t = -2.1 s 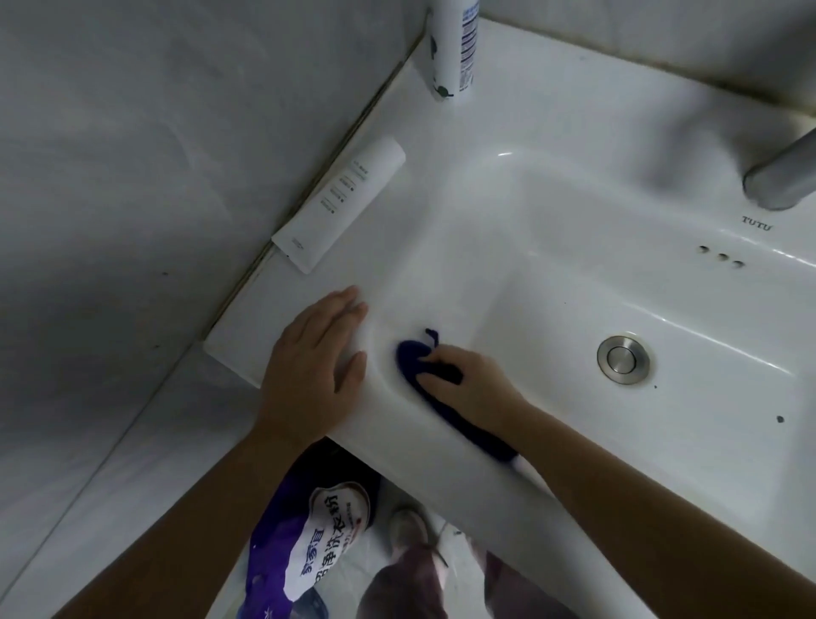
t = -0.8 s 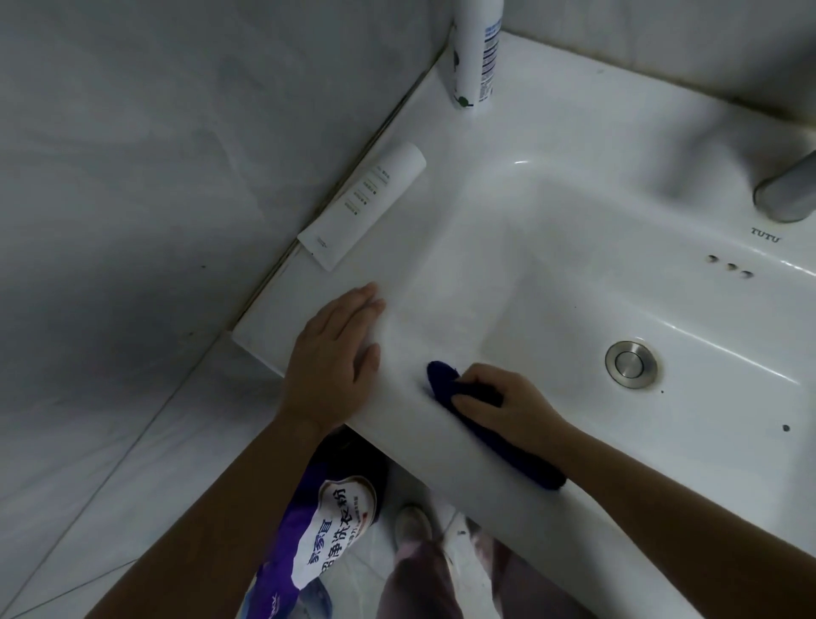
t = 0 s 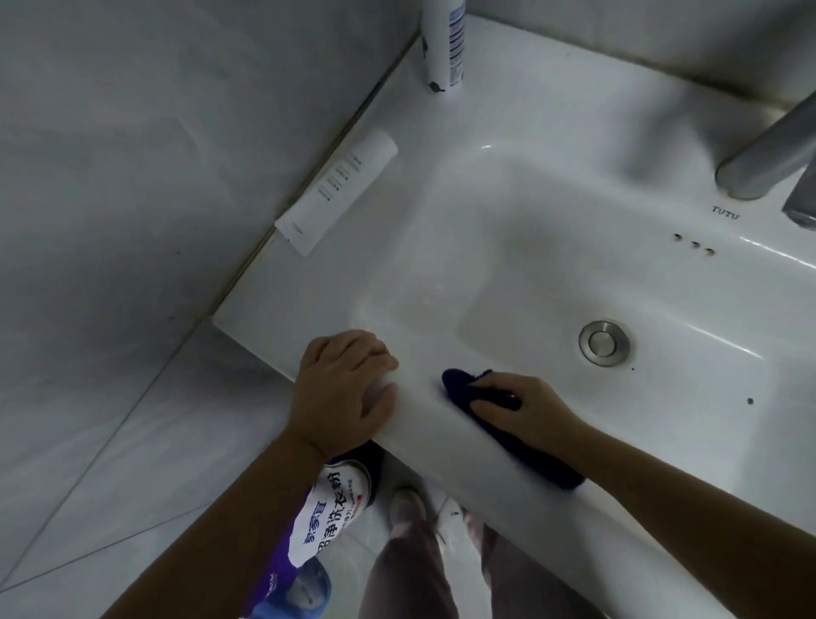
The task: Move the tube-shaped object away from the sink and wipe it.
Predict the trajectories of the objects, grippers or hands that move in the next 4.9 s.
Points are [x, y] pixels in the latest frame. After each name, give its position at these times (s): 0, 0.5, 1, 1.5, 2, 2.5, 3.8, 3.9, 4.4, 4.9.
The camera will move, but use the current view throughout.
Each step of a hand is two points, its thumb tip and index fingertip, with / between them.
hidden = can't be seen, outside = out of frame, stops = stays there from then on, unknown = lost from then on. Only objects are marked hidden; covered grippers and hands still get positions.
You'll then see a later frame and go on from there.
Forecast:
dark blue cleaning cloth: [501, 426] [482, 398] [554, 468] [577, 489] [814, 592] [742, 591] [619, 502] [575, 448] [501, 388] [426, 364]
left hand: [392, 380]/[391, 365] [392, 382]/[389, 368] [479, 438]/[468, 419] [479, 439]/[466, 423] [578, 511]/[552, 478] [574, 505]/[551, 476] [455, 437]/[443, 400] [425, 407]/[411, 376] [414, 390]/[397, 366] [367, 386]/[350, 345]
right hand: [474, 401]/[464, 381] [461, 371]/[458, 355] [513, 434]/[505, 425] [543, 443]/[537, 431] [801, 529]/[800, 509] [712, 536]/[703, 512] [590, 463]/[581, 439] [562, 422]/[564, 392] [485, 366]/[486, 341] [408, 341]/[410, 317]

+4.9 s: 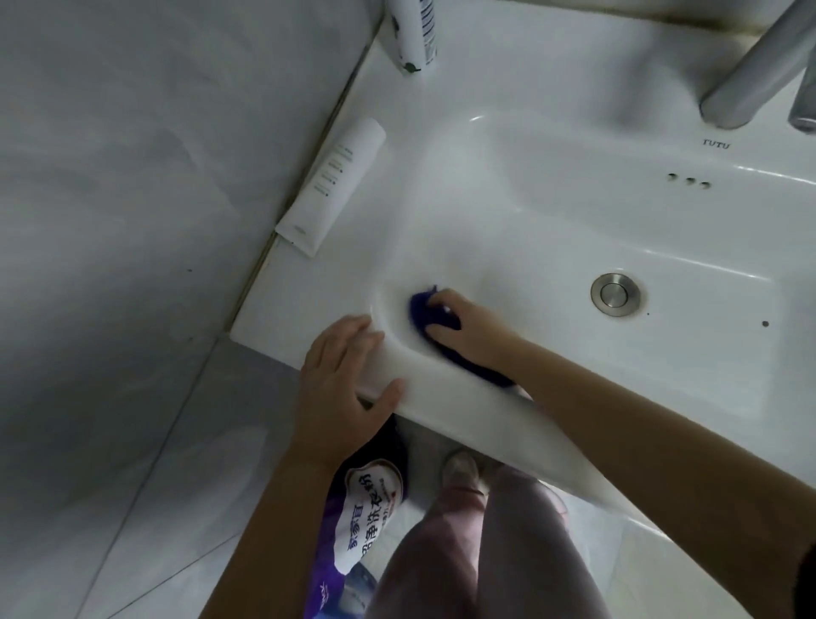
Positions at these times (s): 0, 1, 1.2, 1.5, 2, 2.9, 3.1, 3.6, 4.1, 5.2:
dark blue cleaning cloth: [450, 342] [732, 510] outside [795, 509] outside [781, 494] [765, 526] outside outside outside
left hand: [401, 371]/[375, 335] [640, 447]/[603, 414] [663, 455]/[627, 428] [660, 454]/[629, 428] [658, 455]/[622, 430] [616, 441]/[581, 405] [694, 481]/[671, 442] [796, 547]/[744, 489] [776, 443]/[748, 411] [699, 345]/[707, 272]
right hand: [429, 323]/[425, 300] [684, 438]/[666, 430] [815, 456]/[811, 455] [749, 464]/[725, 442] outside/[800, 459] [749, 452]/[744, 445] [747, 481]/[745, 453] outside outside [782, 411]/[785, 385]

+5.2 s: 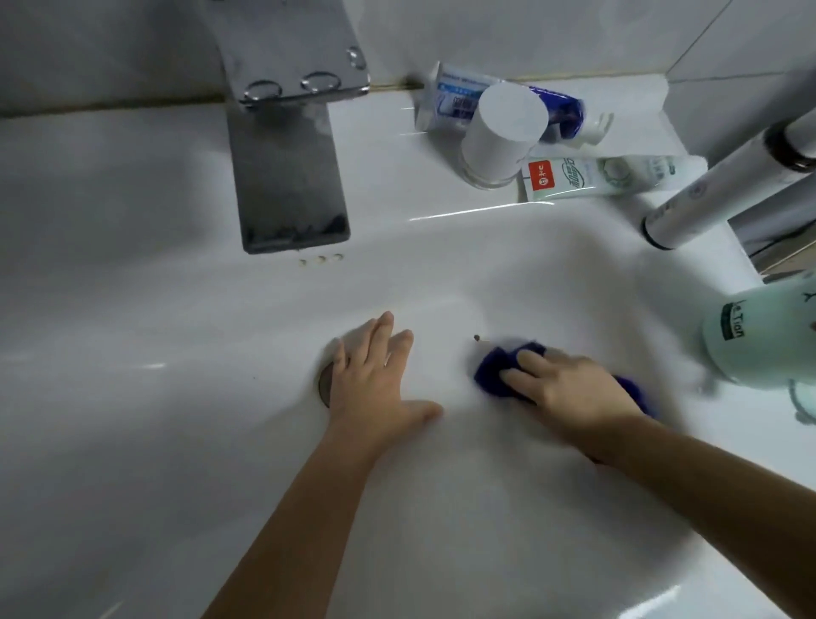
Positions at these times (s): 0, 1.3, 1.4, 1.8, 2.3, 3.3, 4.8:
dark blue cleaning cloth: [542, 380] [531, 351] [533, 320] [526, 331] [521, 310] [446, 408] [233, 472]
left hand: [440, 396]/[407, 318] [435, 400]/[407, 320] [433, 401]/[407, 322] [431, 400]/[405, 322] [430, 401]/[406, 322] [298, 488]/[252, 395] outside
right hand: [530, 412]/[519, 389] [512, 355]/[507, 346] [514, 326]/[512, 311] [503, 341]/[503, 332] [503, 306]/[504, 291] [428, 405]/[419, 382] [217, 479]/[211, 447]

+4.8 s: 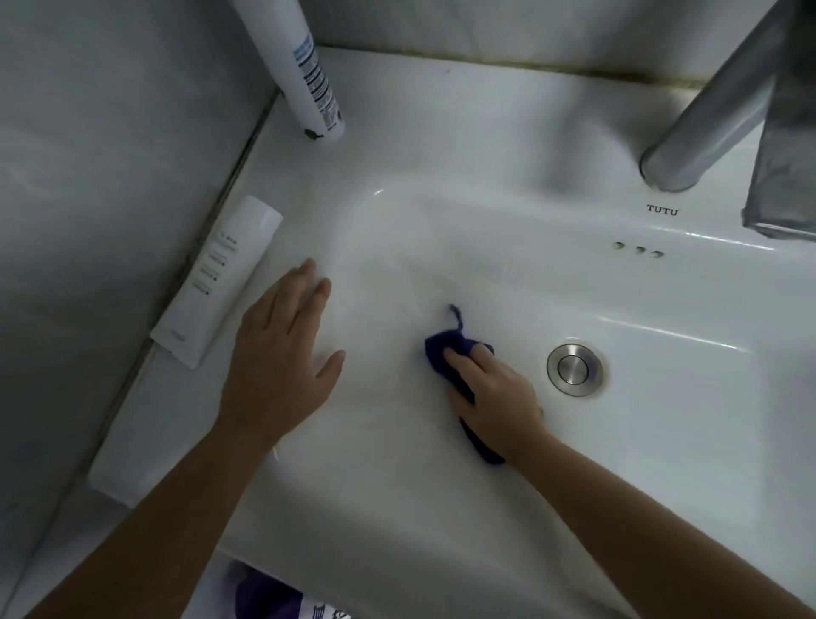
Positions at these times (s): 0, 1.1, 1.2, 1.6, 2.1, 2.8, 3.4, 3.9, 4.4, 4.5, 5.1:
dark blue cleaning cloth: [463, 383] [511, 357] [509, 339] [380, 264] [397, 235] [423, 264] [456, 293] [584, 334] [750, 371] [670, 320] [703, 281]
left hand: [337, 345]/[318, 281] [340, 340]/[320, 283] [342, 341]/[320, 282] [327, 295]/[314, 253] [327, 280]/[322, 230] [379, 247]/[381, 198] [393, 246]/[383, 194] [504, 262]/[508, 202] [581, 266]/[584, 201] [577, 266]/[582, 202] [585, 265]/[578, 204]
right hand: [455, 382]/[451, 356] [504, 342]/[522, 316] [512, 321]/[535, 307] [368, 251]/[383, 225] [390, 219]/[417, 200] [419, 252]/[430, 231] [457, 273]/[464, 256] [595, 313]/[604, 303] [789, 347]/[812, 341] [685, 302]/[702, 287] [719, 266]/[744, 244]

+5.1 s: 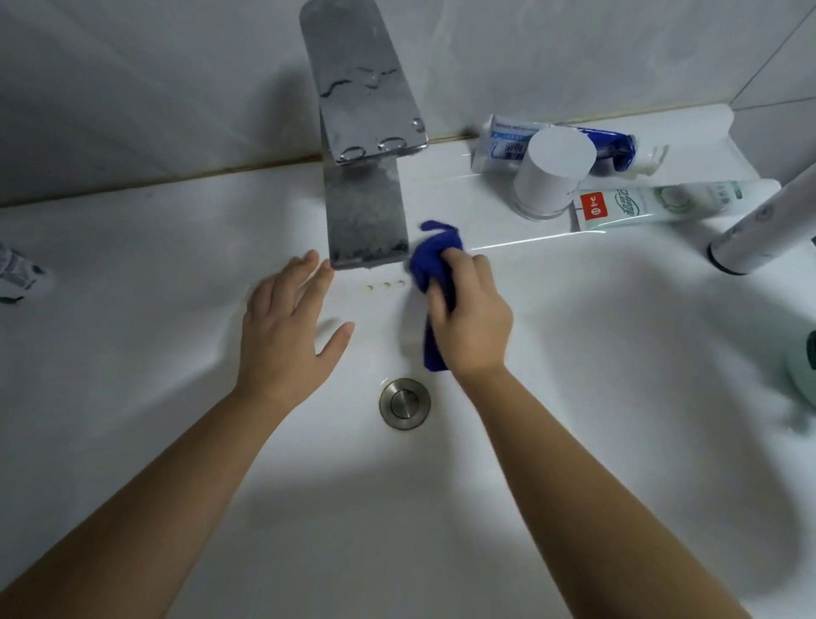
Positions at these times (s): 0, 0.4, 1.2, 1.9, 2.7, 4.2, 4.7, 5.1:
dark blue cleaning cloth: [437, 291] [430, 326] [476, 314] [440, 390] [533, 391] [332, 533] [301, 531] [308, 522]
left hand: [348, 316]/[322, 267] [349, 313]/[324, 265] [351, 317]/[325, 267] [348, 435]/[319, 393] [339, 453]/[313, 404] outside outside outside
right hand: [439, 277]/[449, 253] [428, 307]/[431, 286] [466, 298]/[475, 279] [417, 377]/[416, 350] [501, 395]/[508, 366] [264, 578]/[279, 560] [209, 593]/[230, 571] [208, 590]/[234, 559]

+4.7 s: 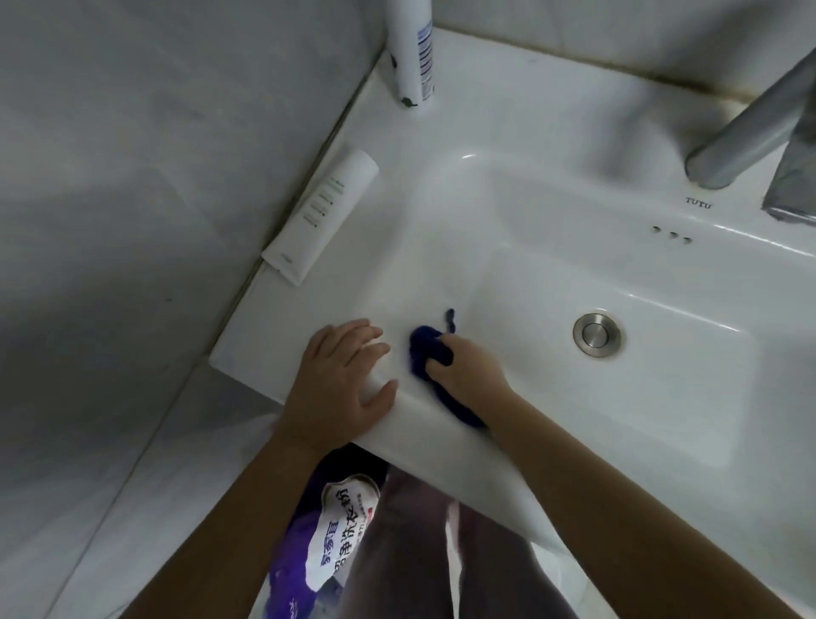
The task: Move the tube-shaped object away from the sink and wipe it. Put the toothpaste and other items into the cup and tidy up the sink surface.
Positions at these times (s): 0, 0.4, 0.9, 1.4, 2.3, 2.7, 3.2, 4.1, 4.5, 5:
dark blue cleaning cloth: [439, 370] [448, 368] [547, 414] [780, 567] outside stops
left hand: [393, 372]/[382, 347] [353, 400]/[330, 359] [449, 380]/[427, 340] [798, 542]/[758, 478] outside outside outside outside outside outside
right hand: [426, 362]/[433, 359] [431, 359]/[442, 354] [550, 412]/[539, 393] outside outside outside outside outside outside outside

